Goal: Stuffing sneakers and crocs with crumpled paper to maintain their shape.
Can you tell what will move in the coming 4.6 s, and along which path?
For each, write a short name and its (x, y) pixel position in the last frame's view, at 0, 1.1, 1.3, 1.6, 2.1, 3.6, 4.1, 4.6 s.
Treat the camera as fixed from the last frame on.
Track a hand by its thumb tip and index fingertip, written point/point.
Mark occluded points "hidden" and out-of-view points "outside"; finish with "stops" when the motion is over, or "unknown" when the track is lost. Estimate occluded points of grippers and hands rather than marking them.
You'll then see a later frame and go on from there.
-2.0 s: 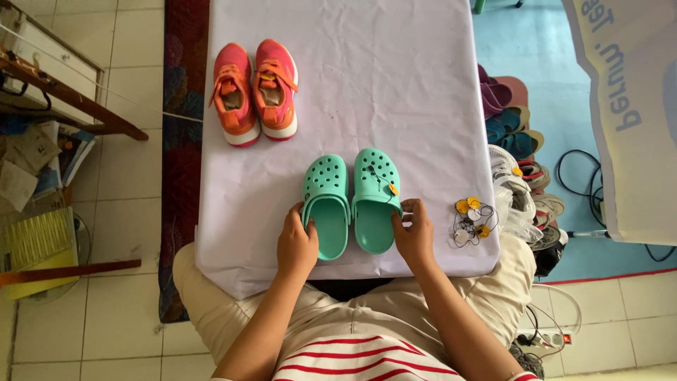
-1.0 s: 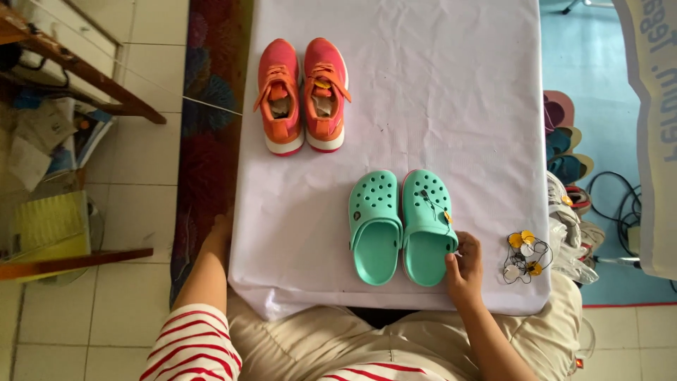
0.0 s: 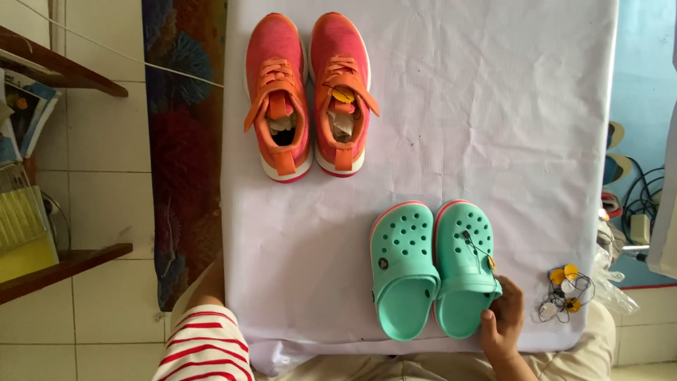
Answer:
mint green clog with yellow tag: (464, 268) (450, 241) stops
clear plastic bag of paper: hidden (231, 221) (207, 243) (234, 267) (245, 275) (238, 231) stops
white crumpled paper: hidden hidden hidden hidden hidden (422, 256) (409, 246) (413, 249)
cream crumpled paper wad: hidden hidden hidden hidden (252, 213) (457, 239) (442, 227) (445, 230)
left hand: (232, 201)/(243, 213) (194, 228)/(196, 225) (218, 252)/(222, 250) (241, 273)/(248, 275) (278, 281)/(277, 277) (210, 256)/(210, 259) (204, 255)/(205, 253) (204, 252)/(208, 254)
right hand: (487, 309)/(496, 278) (371, 277)/(360, 270) (298, 278)/(278, 272) (264, 272)/(255, 239) (266, 267)/(285, 263) (469, 278)/(473, 284) (454, 267)/(462, 277) (457, 269)/(462, 281)

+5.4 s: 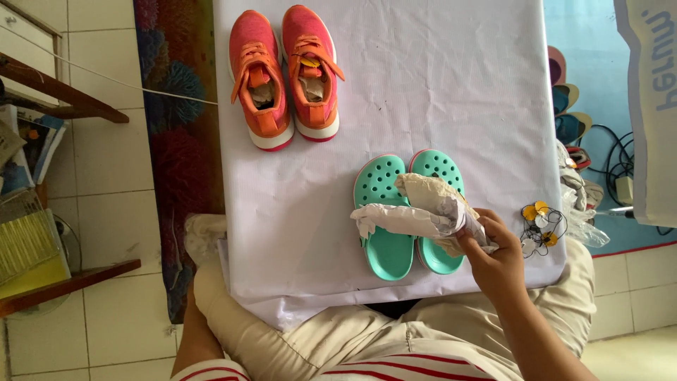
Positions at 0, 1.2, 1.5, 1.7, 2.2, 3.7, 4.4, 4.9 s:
white crumpled paper: (405, 221) (407, 234) (395, 232) (399, 248) (405, 267) (478, 264) (489, 305) (439, 299)
cream crumpled paper wad: (434, 198) (459, 224) (491, 236) (523, 210) (508, 213) (543, 241) stops
left hand: (200, 274)/(198, 276) (430, 244)/(393, 214) (403, 228)/(384, 199) (407, 245)/(400, 213) (420, 259)/(406, 240) (438, 292)/(434, 245) (457, 312)/(459, 280) (417, 278)/(428, 249)
right hand: (456, 234)/(461, 244) (451, 261)/(466, 275) (491, 283)/(469, 258) (515, 228)/(505, 223) (495, 222)/(501, 211) (491, 259)/(489, 247) (505, 324)/(505, 301) (450, 315)/(455, 315)

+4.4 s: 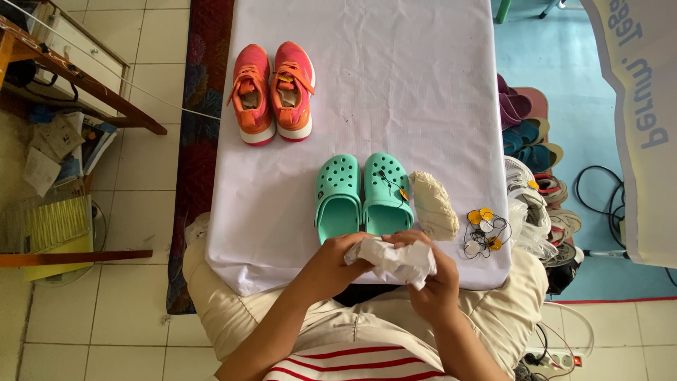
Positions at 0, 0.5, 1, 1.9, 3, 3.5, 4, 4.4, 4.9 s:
white crumpled paper: (394, 259) (362, 259) (348, 250) (371, 259) (369, 262) (368, 260) (370, 261) (378, 260) (418, 240)
left hand: (373, 268)/(380, 244) (351, 245)/(365, 224) (345, 232)/(347, 209) (372, 252)/(377, 233) (367, 254)/(368, 234) (369, 253)/(361, 238) (369, 242)/(365, 232) (363, 239)/(365, 220) (329, 213)/(312, 183)
right hand: (397, 268)/(396, 248) (366, 270)/(363, 262) (365, 278)/(346, 265) (365, 268)/(374, 221) (363, 273)/(371, 224) (373, 259)/(373, 238) (374, 254)/(376, 237) (384, 246)/(383, 237) (429, 226)/(428, 221)

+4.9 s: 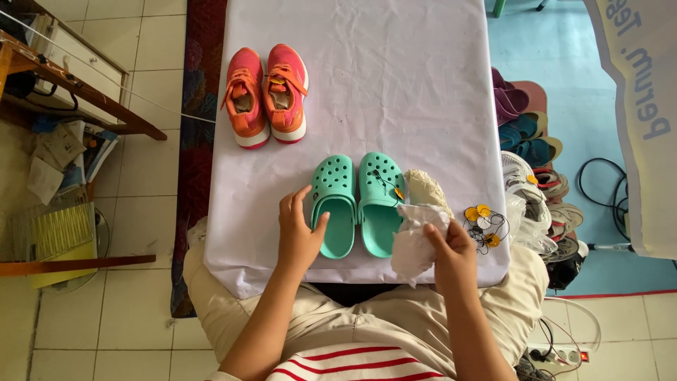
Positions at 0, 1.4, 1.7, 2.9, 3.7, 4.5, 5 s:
white crumpled paper: (417, 240) (385, 239) (384, 238) (384, 232) (382, 229) stops
left hand: (327, 215)/(309, 186) (386, 264)/(389, 234) (388, 265)/(386, 233) (372, 272)/(386, 238) (370, 257)/(383, 232) (369, 255)/(386, 231) (373, 247)/(383, 221)
right hand: (427, 226)/(427, 221) (392, 227)/(394, 230) (394, 230)/(391, 229) (412, 234)/(413, 235) (409, 260)/(403, 252) (390, 248)/(400, 224) (387, 284)/(382, 256)

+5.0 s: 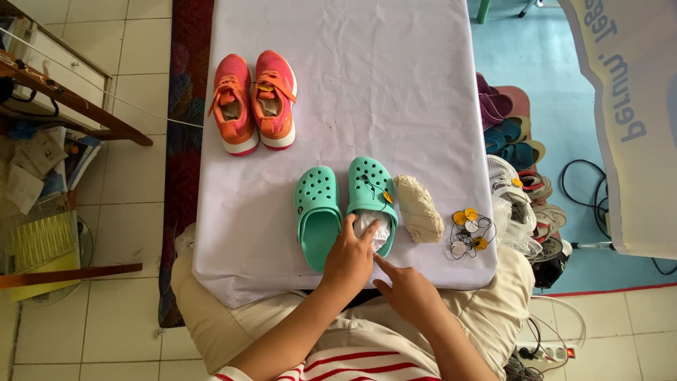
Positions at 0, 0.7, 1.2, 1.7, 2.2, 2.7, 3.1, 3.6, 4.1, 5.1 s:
cream crumpled paper wad: (419, 208) (419, 208) (419, 208) (419, 208) (419, 208) (419, 208) (419, 208) (427, 204) (440, 197) (444, 191)
left hand: (365, 249)/(375, 223) (364, 269)/(372, 244) (363, 253)/(376, 227) (365, 239)/(371, 223) (369, 239)/(369, 219) (370, 238)/(368, 222) (367, 239)/(370, 217) (376, 244)/(367, 219) stops
right hand: (380, 286)/(375, 258) (377, 285)/(377, 261) (379, 284)/(374, 258) (378, 284)/(373, 257) (376, 283)/(376, 258) (379, 283)/(377, 258) (418, 240)/(414, 228) (429, 224)/(432, 207) (425, 223)/(430, 208) (433, 206)/(462, 188)

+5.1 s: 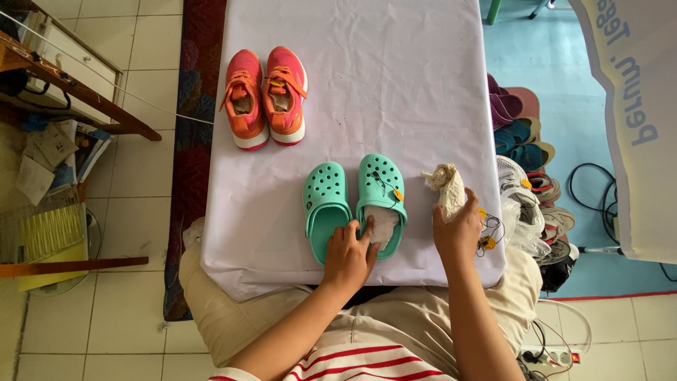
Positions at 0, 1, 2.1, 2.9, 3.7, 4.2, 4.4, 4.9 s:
mint green clog with yellow tag: (382, 203) (381, 205) (381, 205) (382, 191) (385, 182) stops
mint green clog without tag: (327, 211) (329, 211) (328, 213) (328, 213) (338, 214) stops
cream crumpled paper wad: (449, 193) (418, 220) (410, 232) (439, 213) (461, 197) (405, 225) (385, 232) (379, 239)
left hand: (378, 246)/(373, 219) (334, 227)/(315, 191) (336, 229)/(319, 197) (339, 232)/(319, 198) (352, 236)/(329, 201) (355, 238)/(328, 202) (334, 225)/(326, 196) (349, 229)/(354, 212)
right hand: (437, 207)/(467, 190) (422, 227)/(432, 213) (416, 239)/(420, 236) (449, 225)/(452, 220) (471, 212)/(473, 206) (408, 242)/(424, 224) (379, 253)/(402, 227) (372, 263)/(394, 228)

